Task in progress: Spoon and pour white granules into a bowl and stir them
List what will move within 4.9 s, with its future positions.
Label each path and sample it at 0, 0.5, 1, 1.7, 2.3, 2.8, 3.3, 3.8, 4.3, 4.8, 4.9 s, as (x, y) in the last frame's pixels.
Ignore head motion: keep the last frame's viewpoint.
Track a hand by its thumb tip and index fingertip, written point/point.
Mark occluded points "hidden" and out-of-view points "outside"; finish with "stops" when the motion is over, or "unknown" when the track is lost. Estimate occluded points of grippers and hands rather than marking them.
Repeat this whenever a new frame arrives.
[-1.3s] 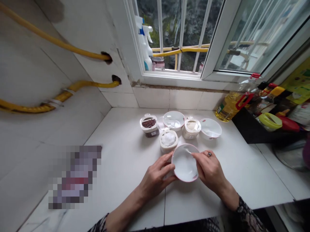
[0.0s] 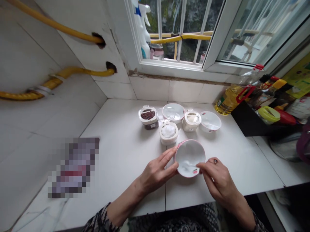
small white plastic spoon: (189, 166) (189, 168) (191, 165) (188, 153) (182, 127) (189, 145) (196, 162) (192, 160) (188, 159) stops
left hand: (177, 167)/(177, 165) (177, 167)/(177, 165) (177, 168)/(178, 167) (177, 169)/(180, 168) (181, 168)/(178, 166) (181, 167)/(177, 162) (182, 169)/(178, 161) (182, 169)/(178, 159) (165, 156)/(166, 151) (168, 121)/(173, 109) (167, 130)/(174, 119)
right hand: (205, 168)/(195, 167) (203, 169)/(194, 170) (196, 162)/(193, 170) (200, 148)/(196, 152) (194, 134)/(189, 132) (188, 140)/(178, 139) (201, 156)/(201, 154) (205, 156)/(204, 152) (216, 153)/(213, 150) (216, 156)/(212, 150) (215, 157)/(211, 151)

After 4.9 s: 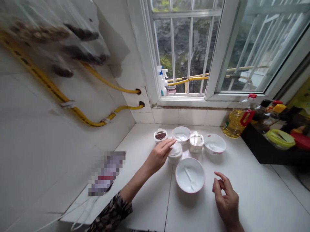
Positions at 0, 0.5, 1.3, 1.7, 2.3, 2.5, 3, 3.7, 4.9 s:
white bowl with pink rim: (215, 144) (215, 144) (215, 144) (215, 145) (228, 169) (226, 181) (227, 192) stops
seasoning jar of beige granules: (196, 142) (196, 142) (196, 142) (196, 142) (196, 142) (196, 142) (196, 142) (196, 142) (222, 158)
small white plastic spoon: (215, 146) (215, 146) (215, 146) (215, 147) (228, 172) (227, 184) (228, 194) stops
left hand: (171, 149)/(177, 140) (178, 157)/(179, 141) (175, 158)/(175, 140) (172, 158)/(168, 138) (174, 159)/(168, 138) stops
right hand: (215, 179)/(214, 174) (213, 181)/(211, 175) (229, 164)/(229, 157) (219, 145)/(220, 144) (237, 168)/(232, 163) (235, 179)/(229, 172) (235, 186)/(229, 182) (197, 148)/(195, 130) (225, 165)/(218, 141)

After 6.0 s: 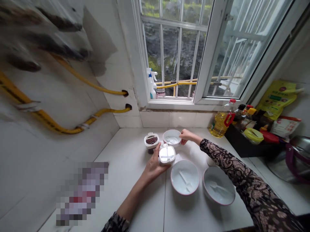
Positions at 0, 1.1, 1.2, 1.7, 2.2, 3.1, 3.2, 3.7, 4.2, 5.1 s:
white bowl with pink rim: (185, 177) (185, 177) (185, 177) (185, 177) (185, 177) (185, 177) (185, 177) (185, 177) (171, 150) (168, 144)
white bowl with pink rim: (172, 138) (204, 141) stops
seasoning jar of white granules: (167, 155) (167, 155) (167, 155) (168, 155) (166, 155) (166, 155) (166, 154) (162, 153) (146, 147) (150, 145)
seasoning jar of dark red spice: (152, 142) (152, 142) (152, 142) (150, 143) (182, 136) (190, 140) stops
small white plastic spoon: (185, 180) (185, 180) (185, 180) (185, 180) (185, 180) (185, 180) (185, 180) (185, 180) (171, 151) (169, 146)
left hand: (169, 164)/(161, 142) (169, 164)/(162, 143) (169, 164)/(162, 143) (170, 165)/(164, 144) (168, 164)/(163, 144) (168, 164)/(162, 144) (168, 164)/(162, 144) (164, 162)/(157, 142) (151, 154)/(140, 139) (154, 152)/(143, 135)
right hand: (181, 140)/(179, 140) (198, 134)/(197, 130) (183, 133)/(181, 125) (152, 152)/(147, 139) (182, 142)/(180, 131) (189, 143)/(187, 128) (190, 138)/(191, 130) (195, 166)/(195, 169) (178, 152)/(177, 153) (174, 146)/(174, 149)

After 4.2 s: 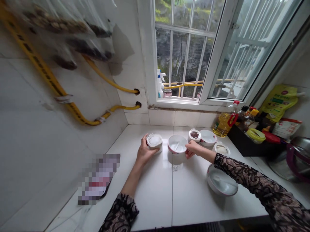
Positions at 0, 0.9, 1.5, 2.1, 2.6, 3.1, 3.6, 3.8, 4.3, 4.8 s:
white bowl with pink rim: (222, 181) (222, 181) (222, 181) (223, 180) (196, 181) (188, 178) stops
small white plastic spoon: (223, 183) (223, 183) (223, 183) (222, 182) (194, 181) (188, 177) stops
left hand: (158, 148)/(148, 134) (160, 147)/(151, 131) (158, 146)/(149, 129) (194, 178)/(194, 157) (183, 188)/(178, 164) (176, 184)/(170, 163) (161, 180)/(159, 170) (166, 181)/(157, 166) (168, 183)/(162, 166) (166, 182)/(165, 168)
right hand: (183, 148)/(182, 149) (179, 142)/(179, 145) (236, 157)/(234, 147) (228, 176)/(223, 173) (201, 173)/(199, 172) (197, 166)/(196, 166) (213, 167)/(216, 163) (213, 168)/(222, 160) (212, 150)/(232, 141) (213, 148)/(230, 140)

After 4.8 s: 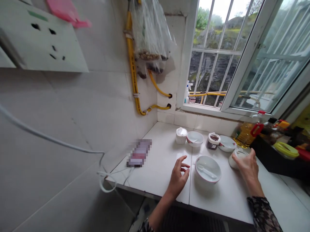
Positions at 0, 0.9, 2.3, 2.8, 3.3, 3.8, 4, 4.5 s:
seasoning jar of beige granules: (238, 159) (200, 140) (194, 149) (194, 148) (194, 150) (192, 148) (192, 148) (197, 151)
small white plastic spoon: (206, 171) (206, 171) (206, 171) (206, 171) (206, 171) (203, 169) (202, 170) (221, 163)
left hand: (187, 169)/(187, 157) (206, 151)/(194, 133) (189, 135)/(188, 132) (190, 135)/(189, 135) (189, 140)/(187, 138) (188, 137)/(186, 133) (189, 138)/(187, 133) (203, 144)/(202, 139)
right hand: (232, 153)/(252, 148) (196, 139)/(206, 124) (199, 151)/(201, 126) (208, 147)/(205, 142) (206, 136)/(203, 136) (208, 174)/(209, 175) (209, 174)/(207, 174) (224, 165)/(229, 175)

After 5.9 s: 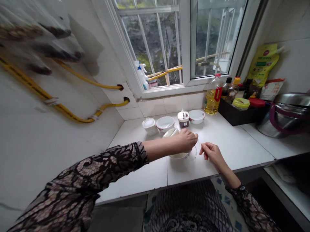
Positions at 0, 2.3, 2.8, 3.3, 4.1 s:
right hand: (200, 143)/(201, 151) (162, 134)/(173, 138) (164, 132)/(169, 135) (169, 113)/(171, 124) (172, 110)/(175, 125)

